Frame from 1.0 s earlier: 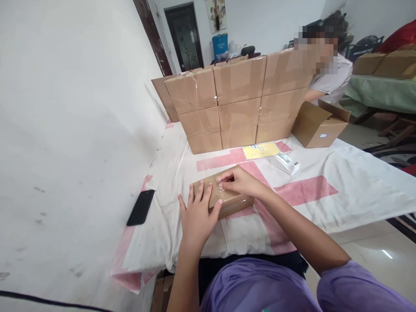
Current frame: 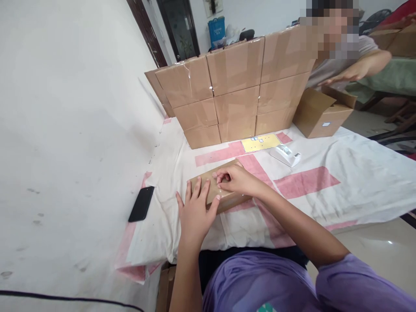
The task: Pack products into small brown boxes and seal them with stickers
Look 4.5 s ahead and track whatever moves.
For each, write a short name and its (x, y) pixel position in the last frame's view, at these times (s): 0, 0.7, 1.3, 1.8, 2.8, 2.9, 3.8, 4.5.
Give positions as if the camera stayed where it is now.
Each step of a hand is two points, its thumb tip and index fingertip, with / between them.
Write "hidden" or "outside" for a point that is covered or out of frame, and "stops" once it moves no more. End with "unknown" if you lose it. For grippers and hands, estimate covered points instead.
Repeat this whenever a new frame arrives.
right hand: (221, 185)/(216, 184) (221, 184)/(214, 179) (220, 184)/(214, 178) (222, 178)/(212, 170) (219, 181)/(211, 177) (219, 181)/(211, 178) (220, 184)/(216, 187) (221, 181)/(213, 182)

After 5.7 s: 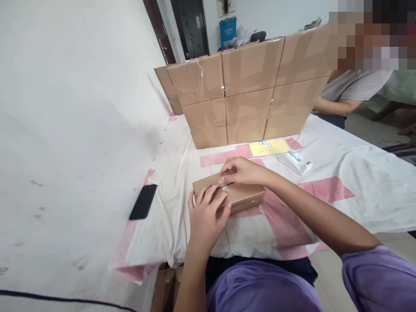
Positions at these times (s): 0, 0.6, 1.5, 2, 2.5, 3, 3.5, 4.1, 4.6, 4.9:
small brown cardboard box: (229, 192) (229, 194) (228, 194) (231, 197) (255, 183) (238, 176) (239, 175) (241, 173) (249, 169) (249, 169)
yellow sticker sheet: (269, 147) (269, 147) (269, 147) (269, 147) (269, 147) (269, 147) (269, 149) (263, 140) (256, 148) (236, 163)
small blue-bordered white sticker: hidden hidden hidden hidden hidden (279, 135) (270, 146) (264, 136) (261, 151) (241, 161)
strip of clear tape: (224, 184) (224, 186) (225, 184) (227, 193) (255, 181) (242, 169) stops
left hand: (227, 203)/(229, 196) (227, 202)/(228, 197) (228, 205)/(231, 191) (223, 208)/(232, 202) (223, 193)/(229, 184) (221, 187)/(225, 174) (225, 186)/(226, 175) (227, 186)/(228, 177) (260, 164)/(228, 142) (230, 174)/(212, 158)
right hand: (223, 179)/(221, 179) (225, 178)/(225, 180) (218, 182)/(221, 177) (271, 216)/(251, 171) (288, 214)/(293, 173) (281, 149)/(277, 138) (274, 145)/(280, 140) (273, 135)/(270, 134) (279, 159)/(269, 148) (269, 176)/(254, 172)

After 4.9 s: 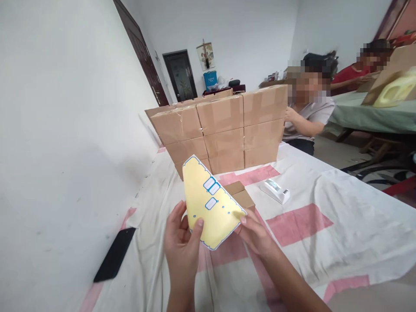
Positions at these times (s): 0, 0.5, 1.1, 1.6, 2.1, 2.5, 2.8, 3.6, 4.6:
small brown cardboard box: (235, 198) (235, 198) (235, 198) (235, 198) (235, 198) (235, 198) (236, 200) (230, 206) (229, 208)
yellow sticker sheet: (209, 204) (197, 230) (208, 231) (289, 172) (278, 171) (274, 172) stops
small blue-bordered white sticker: (211, 204) (196, 237) (193, 240) (190, 246) (204, 242) (235, 238) (260, 207) (247, 212) (245, 215)
left hand: (200, 219)/(183, 202) (184, 244)/(180, 235) (187, 253)/(195, 235) (186, 252)/(187, 250) (199, 246)/(201, 248) (227, 242)/(230, 243) (235, 227)/(226, 203) (213, 226)/(211, 200) (214, 227)/(214, 202)
right hand: (237, 218)/(226, 213) (203, 238)/(201, 249) (201, 250)/(192, 262) (291, 177)/(295, 185) (272, 177)/(279, 184) (233, 232)/(238, 246) (259, 204)/(258, 210) (247, 214)/(244, 214) (244, 214)/(237, 200)

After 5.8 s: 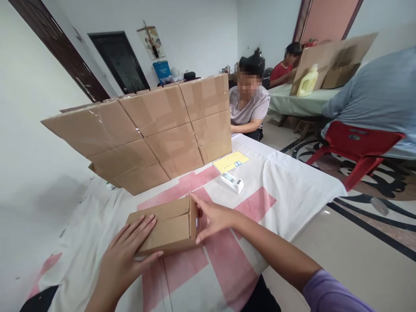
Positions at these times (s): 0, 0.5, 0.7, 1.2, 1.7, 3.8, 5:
small brown cardboard box: (166, 227) (181, 196) (266, 139) (235, 132) hidden (230, 138) (230, 138)
small blue-bordered white sticker: (197, 223) (228, 175) (239, 159) (252, 139) hidden hidden (216, 153)
small brown cardboard box: hidden hidden hidden hidden (99, 163) (82, 259) (112, 301)
left hand: (160, 249)/(154, 219) (132, 246)/(119, 224) unknown
right hand: (200, 248)/(187, 193) (216, 217)/(216, 173) (266, 159)/(293, 138) (220, 142)/(227, 127) (90, 179)/(90, 161) (124, 247)/(129, 237) (165, 280)/(170, 262)

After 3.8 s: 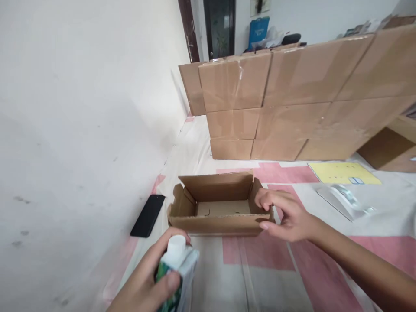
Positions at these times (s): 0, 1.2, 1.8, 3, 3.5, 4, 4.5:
small brown cardboard box: (220, 206) (253, 265) (259, 235) (257, 236) (257, 235) (246, 224) (244, 227)
green and white drink carton: (176, 277) (225, 272) (237, 231) (239, 230) (239, 229) (244, 225) (244, 225)
left hand: (187, 279)/(191, 239) (265, 287)/(246, 261) (249, 232)/(239, 225) (238, 238)/(240, 225) (239, 239)/(240, 224) (195, 230)/(177, 206) (199, 234)/(193, 211)
right hand: (258, 220)/(270, 216) (309, 288)/(310, 271) (301, 272)/(306, 261) (302, 273)/(304, 259) (302, 273)/(303, 257) (279, 243)/(296, 218) (293, 241)/(290, 250)

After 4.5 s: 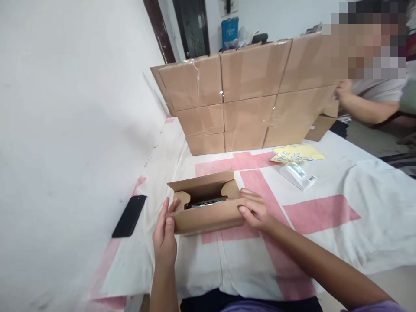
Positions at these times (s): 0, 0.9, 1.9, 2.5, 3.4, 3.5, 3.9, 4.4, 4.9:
small brown cardboard box: (207, 205) (226, 219) (224, 218) (225, 219) (225, 219) (226, 219) (229, 219) (228, 219) (226, 219)
left hand: (169, 217)/(166, 200) (208, 222)/(209, 210) (245, 230)/(236, 203) (245, 230)/(235, 203) (245, 230)/(236, 202) stops
right hand: (241, 207)/(242, 215) (265, 210)/(255, 210) (303, 175)/(308, 176) (298, 177)/(302, 176) (317, 179)/(312, 177) (318, 179)/(312, 177) (319, 179)/(313, 178) (318, 180)/(320, 189) (318, 179)/(315, 183)

